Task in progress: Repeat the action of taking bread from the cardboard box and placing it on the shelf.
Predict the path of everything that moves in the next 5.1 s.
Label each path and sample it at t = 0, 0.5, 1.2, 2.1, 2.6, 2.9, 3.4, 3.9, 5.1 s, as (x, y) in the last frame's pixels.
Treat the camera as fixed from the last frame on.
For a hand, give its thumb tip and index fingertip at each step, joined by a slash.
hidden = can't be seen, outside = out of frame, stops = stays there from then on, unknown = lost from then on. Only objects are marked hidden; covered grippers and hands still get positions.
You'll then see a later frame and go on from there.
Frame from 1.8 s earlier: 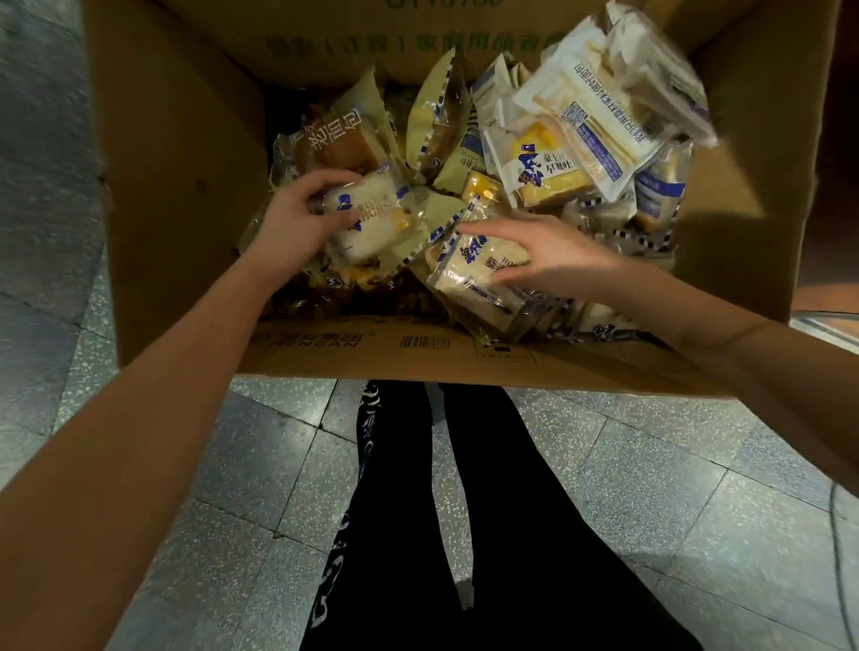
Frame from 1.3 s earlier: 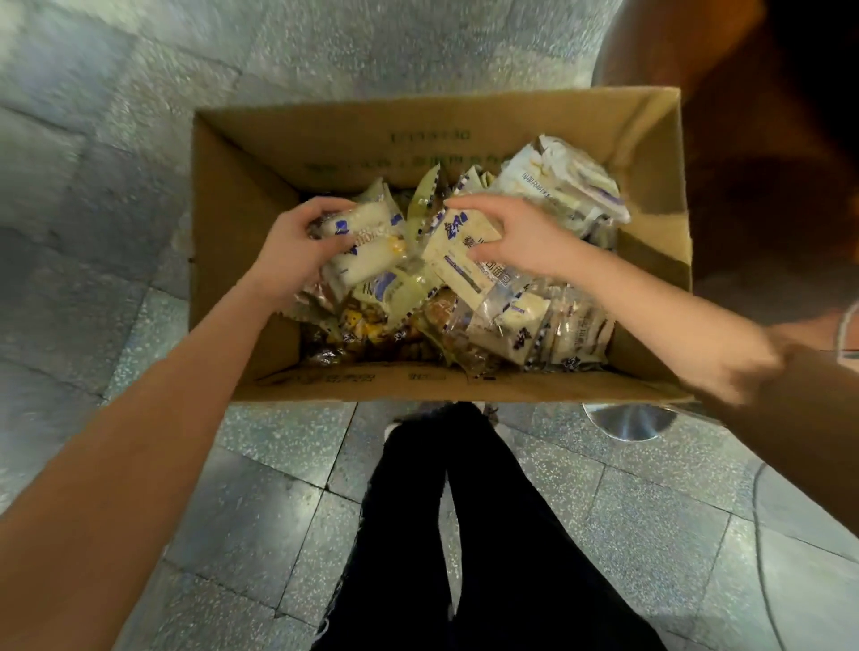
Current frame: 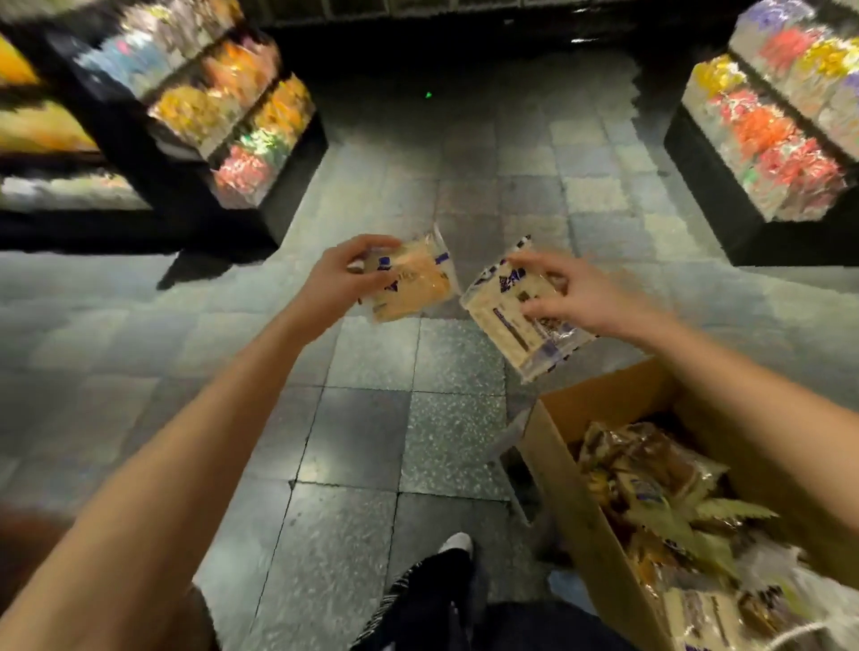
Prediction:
small white bread packet with blue label: (409, 279) (66, 627) hidden hidden hidden hidden hidden hidden hidden
beige toast packet with checkered edge: (523, 315) (228, 559) outside hidden hidden hidden hidden hidden outside
left hand: (386, 282)/(395, 255) outside/(13, 609) unknown
right hand: (511, 311)/(496, 259) (232, 532)/(148, 510) unknown

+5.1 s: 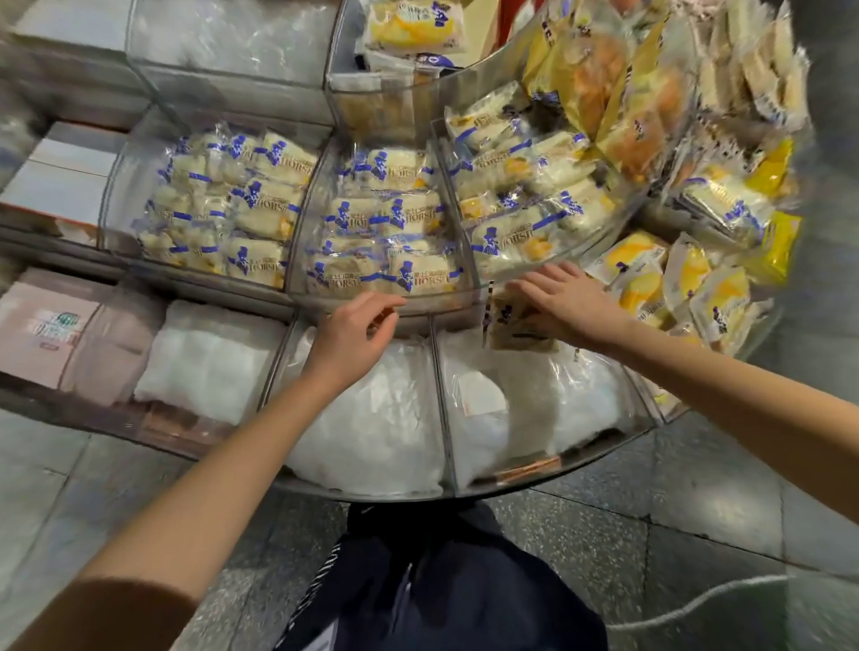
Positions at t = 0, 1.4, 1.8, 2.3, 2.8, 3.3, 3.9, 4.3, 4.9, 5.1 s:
left hand: (394, 315)/(403, 304) (415, 349)/(421, 337) (417, 353)/(423, 341) (465, 358)/(479, 341) (615, 555)/(647, 538) outside outside outside outside outside
right hand: (535, 314)/(513, 276) (536, 343)/(534, 280) (528, 337)/(534, 275) (550, 389)/(570, 322) outside/(749, 616) outside outside outside outside outside

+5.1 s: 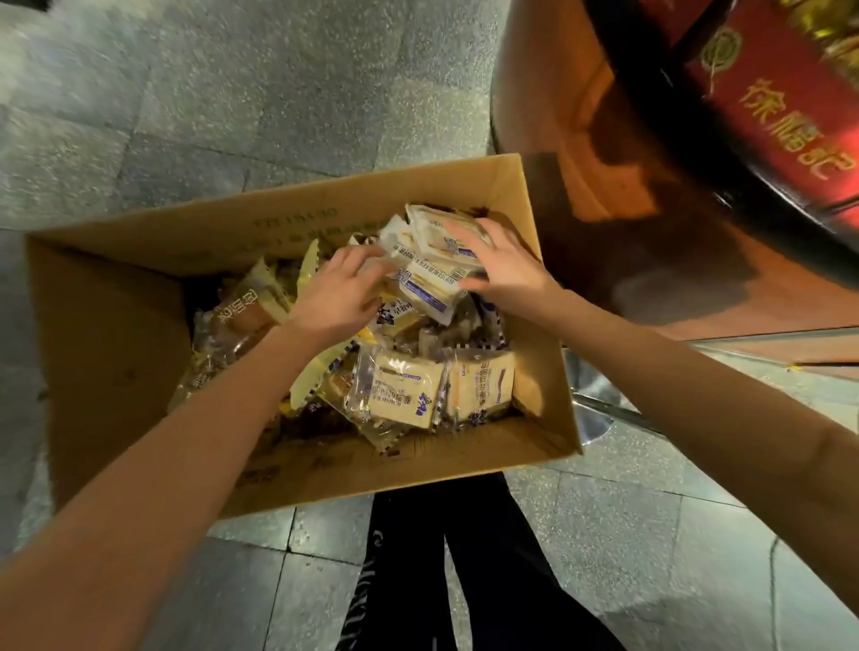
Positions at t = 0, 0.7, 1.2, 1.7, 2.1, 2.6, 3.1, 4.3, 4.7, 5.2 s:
yellow and white bread packet: (447, 234) (437, 208) (461, 210) (465, 241) (458, 241) (423, 252) (229, 359) outside outside outside
yellow and white bread packet: (427, 275) (432, 270) (427, 287) (400, 272) (409, 268) (320, 307) (108, 612) hidden outside outside
left hand: (376, 296)/(389, 259) (391, 293)/(404, 259) (390, 283)/(393, 264) (356, 249)/(366, 243) (395, 281)/(395, 239) (312, 314)/(296, 282) (121, 586)/(45, 577) outside outside outside
right hand: (458, 279)/(447, 218) (450, 217)/(435, 168) (469, 219)/(468, 163) (466, 256)/(456, 200) (457, 272)/(449, 204) (427, 284)/(405, 201) (251, 423)/(110, 346) unknown

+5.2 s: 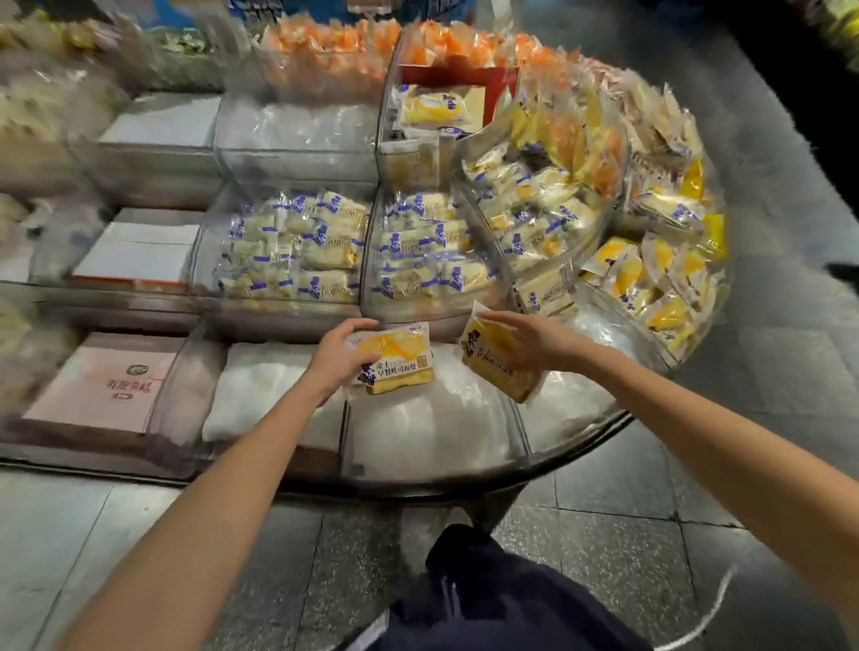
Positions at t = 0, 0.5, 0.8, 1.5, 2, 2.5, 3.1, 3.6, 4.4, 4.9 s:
yellow and white bread packet: (502, 353) (485, 325) (472, 330) (441, 334) (434, 341) (438, 346) (441, 341) hidden hidden hidden
yellow and white bread packet: (395, 358) (407, 332) (411, 332) (385, 333) (382, 337) (386, 327) (386, 328) (372, 331) hidden hidden
left hand: (379, 356)/(380, 326) (391, 343)/(387, 317) (404, 367)/(399, 320) (375, 364)/(375, 322) (375, 367)/(382, 328) (407, 366)/(414, 327) (413, 348)/(425, 315) (495, 361)/(520, 333) outside unknown
right hand: (502, 360)/(478, 311) (491, 332)/(459, 291) (480, 336)/(443, 302) (449, 336)/(433, 306) (458, 366)/(429, 324) (455, 366)/(432, 322) (466, 356)/(458, 307) (547, 386)/(572, 339) outside unknown

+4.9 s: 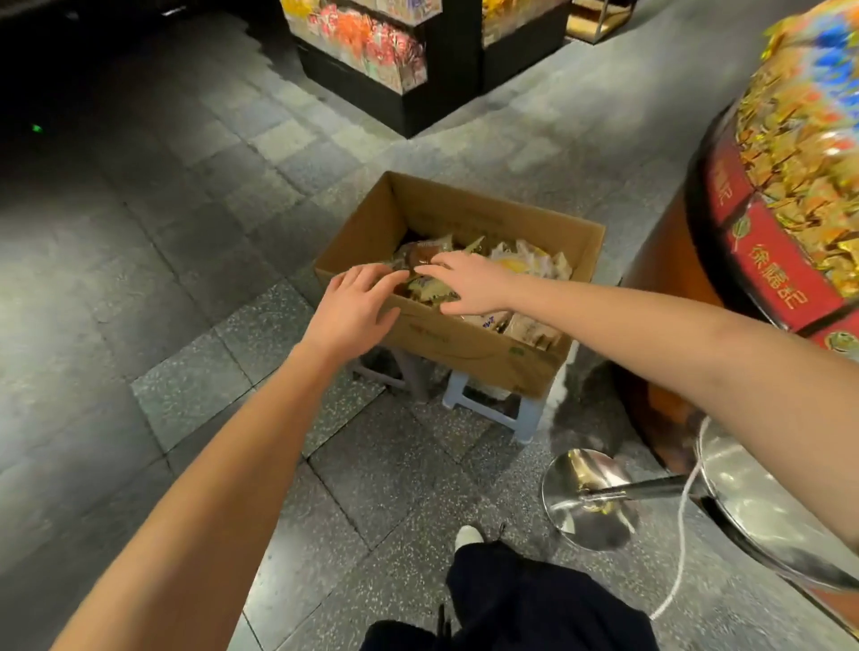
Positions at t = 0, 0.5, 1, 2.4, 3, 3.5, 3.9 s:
beige toast packet with checkered edge: hidden (485, 311) (485, 311) (489, 312) (480, 296) (478, 243) (439, 195)
beige toast packet with checkered edge: (533, 330) (533, 330) (533, 330) (526, 325) (519, 318) (520, 274) (487, 213)
left hand: (398, 305)/(405, 268) (458, 259)/(470, 232) (477, 257)/(500, 243) (490, 311)/(519, 300) (484, 292)/(506, 274) (478, 244)/(486, 218) (439, 182)/(437, 160)
right hand: (439, 303)/(420, 260) (497, 279)/(494, 237) (533, 288)/(532, 256) (537, 324)/(516, 332) (529, 316)/(516, 322) (521, 268)/(509, 260) (490, 206)/(478, 198)

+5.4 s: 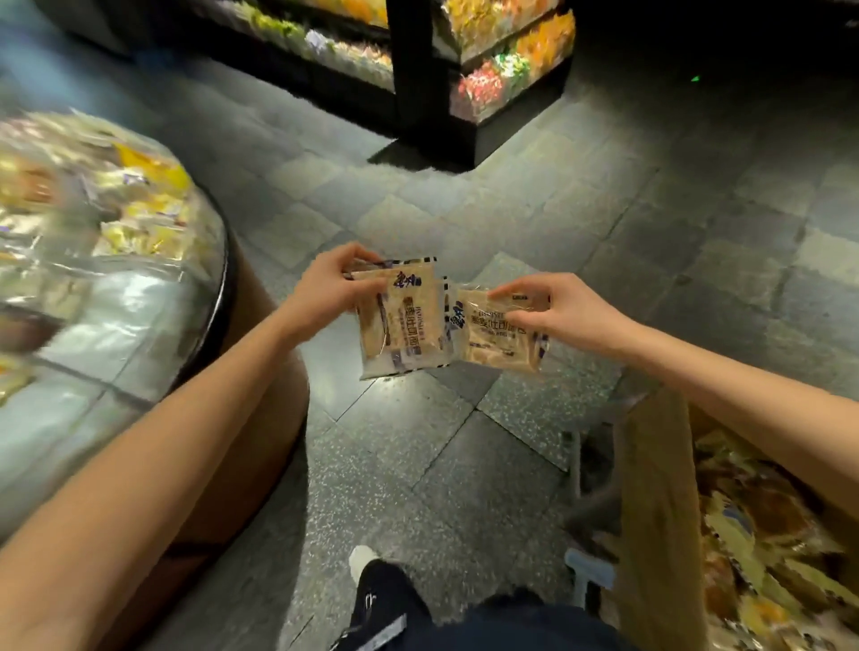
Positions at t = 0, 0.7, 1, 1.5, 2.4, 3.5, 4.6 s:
beige toast packet with checkered edge: (401, 317) (45, 336) outside outside (27, 325) (1, 323) (17, 326)
beige toast packet with checkered edge: (497, 330) (139, 297) (90, 291) (58, 257) (34, 264) (49, 257) (55, 296)
left hand: (378, 282)/(374, 267) outside outside outside (5, 328)/outside outside (38, 343)/(7, 297)
right hand: (497, 314)/(479, 297) (145, 284)/(117, 275) (88, 278)/(64, 273) (64, 247)/(40, 251) (38, 256)/(17, 263) (44, 252)/(19, 257) (86, 297)/(25, 294)

